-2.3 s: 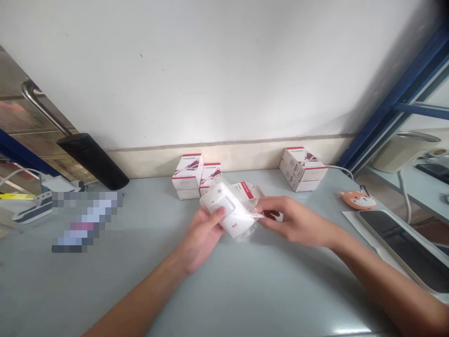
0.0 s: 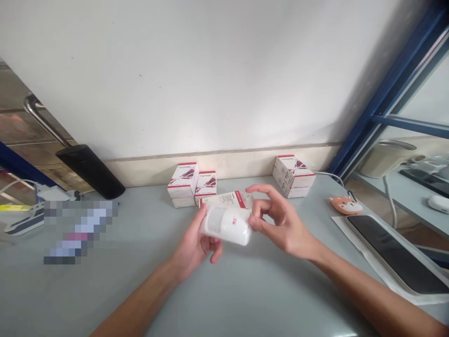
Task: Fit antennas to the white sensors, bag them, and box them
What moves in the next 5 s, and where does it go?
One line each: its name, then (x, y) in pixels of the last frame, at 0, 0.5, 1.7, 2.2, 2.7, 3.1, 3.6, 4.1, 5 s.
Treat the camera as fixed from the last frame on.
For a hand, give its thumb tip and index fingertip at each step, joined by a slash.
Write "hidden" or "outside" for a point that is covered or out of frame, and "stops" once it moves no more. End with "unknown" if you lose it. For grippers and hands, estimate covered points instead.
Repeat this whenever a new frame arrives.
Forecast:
white sensor in clear bag: (227, 225) (224, 229) (245, 183) (249, 185) (248, 186) (240, 196) hidden hidden hidden
red and white sensor box: (224, 199) (224, 199) (228, 206) (232, 206) (232, 208) (230, 204) (236, 213) (239, 226) (230, 204)
left hand: (208, 205)/(226, 223) (200, 198)/(221, 211) (236, 217)/(230, 198) (236, 218)/(232, 198) (236, 216)/(231, 198) (237, 219)/(220, 185) (245, 232)/(229, 202) (253, 239)/(237, 211) (220, 202)/(213, 196)
right hand: (250, 218)/(247, 194) (237, 259)/(225, 202) (252, 206)/(255, 198) (252, 200)/(256, 201) (253, 200)/(263, 169) (247, 211)/(243, 193) (250, 212)/(250, 179) (252, 221)/(254, 186) (238, 229)/(239, 190)

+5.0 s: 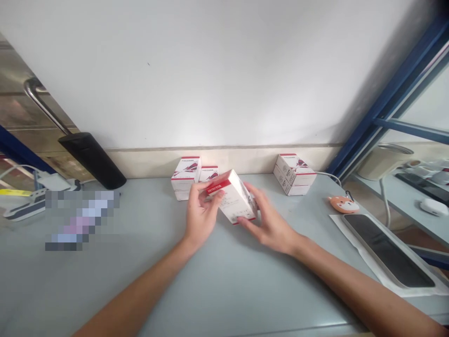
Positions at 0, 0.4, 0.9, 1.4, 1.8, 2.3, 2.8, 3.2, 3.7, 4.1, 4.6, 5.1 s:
red and white sensor box: (233, 197) (239, 180) (205, 168) stops
red and white sensor box: (295, 168) (295, 168) (295, 168) (290, 167) (258, 176) (242, 203) (239, 205) (243, 206) (231, 200) (230, 200) (234, 201) (235, 205)
left hand: (224, 195)/(216, 188) (189, 181)/(182, 170) (181, 180)/(178, 172) (226, 213)/(239, 209) (234, 205)/(232, 190) (242, 217)/(233, 183) (222, 213)/(241, 186) (236, 216)/(240, 184) (231, 211)/(242, 191) (227, 211)/(241, 196) (227, 211)/(235, 182) (223, 208)/(240, 189)
right hand: (240, 222)/(243, 184) (243, 193)/(247, 176) (203, 188)/(195, 174) (286, 175)/(297, 161) (262, 195)/(264, 170) (252, 223)/(247, 185) (247, 226)/(242, 190) (251, 220)/(246, 191) (272, 193)/(254, 180) (263, 218)/(242, 209) (262, 202)/(244, 194) (256, 205)/(250, 205)

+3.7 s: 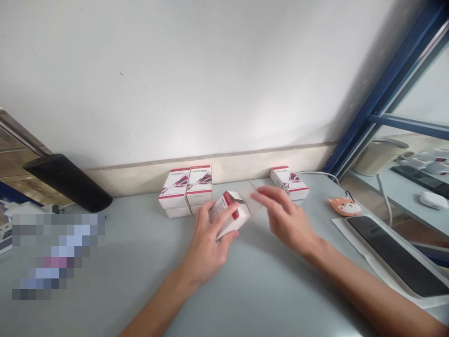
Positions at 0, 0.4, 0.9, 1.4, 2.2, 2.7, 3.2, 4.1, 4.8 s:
red and white sensor box: (229, 213) (229, 215) (234, 215) (235, 219) (235, 220) (239, 216) (248, 202) stops
white sensor with antenna: hidden hidden hidden (245, 218) (257, 195) (268, 190) (271, 186) (241, 243) (236, 242)
clear plastic bag: hidden hidden hidden (247, 219) (266, 192) (276, 188) (282, 183) (256, 176) (244, 186)
left hand: (229, 229)/(239, 207) (225, 229)/(238, 213) (225, 229)/(230, 200) (220, 226)/(236, 207) (238, 228)/(239, 206) (240, 231)/(242, 208) (250, 194)/(248, 188) (232, 252)/(254, 239) (227, 235)/(247, 238)
right hand: (272, 205)/(251, 194) (264, 237)/(240, 232) (261, 218)/(241, 211) (256, 221)/(249, 221) (279, 183)/(274, 183) (279, 176)/(286, 171) (295, 169)/(294, 174) (272, 182)/(271, 176) (247, 212)/(251, 226)

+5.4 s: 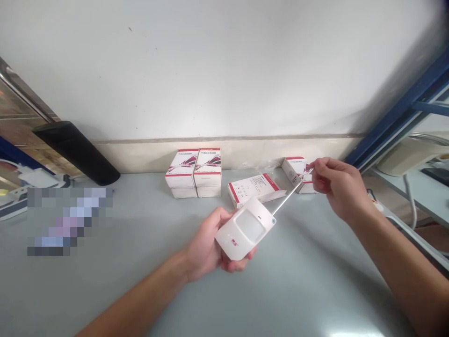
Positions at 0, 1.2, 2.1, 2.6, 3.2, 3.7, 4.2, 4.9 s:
white sensor with antenna: (245, 229) (243, 234) (233, 221) (228, 210) (231, 212) (244, 232) (244, 231) (237, 224)
clear plastic bag: (253, 169) (253, 169) (253, 169) (253, 169) (281, 173) (282, 184) (287, 188) (271, 187)
left hand: (234, 217)/(252, 238) (237, 224)/(255, 226) (227, 211)/(242, 216) (221, 203)/(238, 208) (221, 205)/(242, 213) (234, 218)/(260, 246) (233, 213)/(245, 192) (227, 211)/(254, 208)
right hand: (308, 162)/(314, 173) (341, 146)/(341, 163) (262, 203)/(255, 204) (276, 170)/(267, 164) (303, 167)/(311, 155) (300, 173)/(309, 168) (306, 173)/(317, 166) (294, 182)/(294, 175)

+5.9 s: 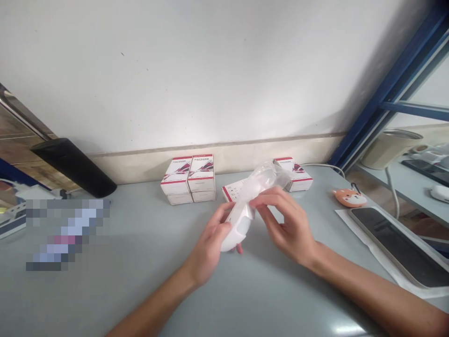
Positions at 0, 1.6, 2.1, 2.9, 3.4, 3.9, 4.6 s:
white sensor with antenna: (237, 226) (238, 212) (243, 205) (238, 205) (239, 210) (236, 212) (227, 201)
clear plastic bag: (258, 185) (245, 188) (241, 189) (239, 196) (239, 206) (235, 209) (230, 202)
left hand: (232, 219)/(242, 209) (222, 205)/(235, 194) (240, 220)/(243, 209) (238, 217)/(226, 187) (241, 223)/(231, 193) (245, 230)/(238, 205) (217, 200)/(227, 191)
right hand: (262, 207)/(251, 208) (250, 210)/(248, 206) (251, 218)/(249, 213) (245, 227)/(244, 222) (244, 232)/(238, 222) (244, 234)/(240, 225) (250, 205)/(250, 211)

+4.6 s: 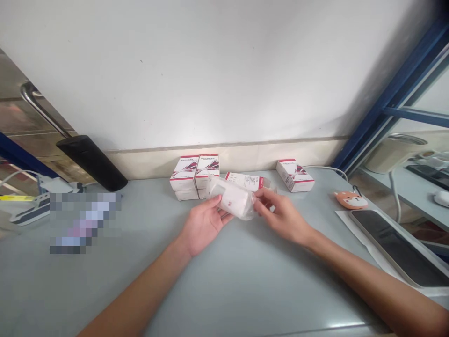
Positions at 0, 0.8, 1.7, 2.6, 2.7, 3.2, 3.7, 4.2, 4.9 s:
red and white sensor box: (246, 183) (246, 183) (246, 183) (246, 183) (246, 183) (246, 183) (263, 185) (255, 190) (246, 201)
white sensor with antenna: (232, 198) (231, 201) (241, 202) (243, 196) (239, 200) (231, 227) (277, 164) (272, 163) (258, 171)
clear plastic bag: (234, 198) (234, 201) (243, 202) (244, 195) (241, 199) (230, 224) (278, 161) (272, 159) (259, 165)
left hand: (222, 196)/(231, 188) (234, 204)/(220, 181) (239, 216)/(232, 188) (225, 193)/(232, 207) (218, 191)/(228, 211) (223, 192)/(221, 215) (265, 194)/(268, 175) (268, 200)/(250, 165) (263, 204)/(235, 171)
right hand: (253, 201)/(252, 208) (254, 197)/(259, 202) (260, 189)/(261, 195) (264, 186)/(267, 197) (262, 191)/(263, 198) (247, 257)/(234, 199) (274, 178)/(283, 162) (273, 180)/(283, 171) (266, 193)/(270, 188)

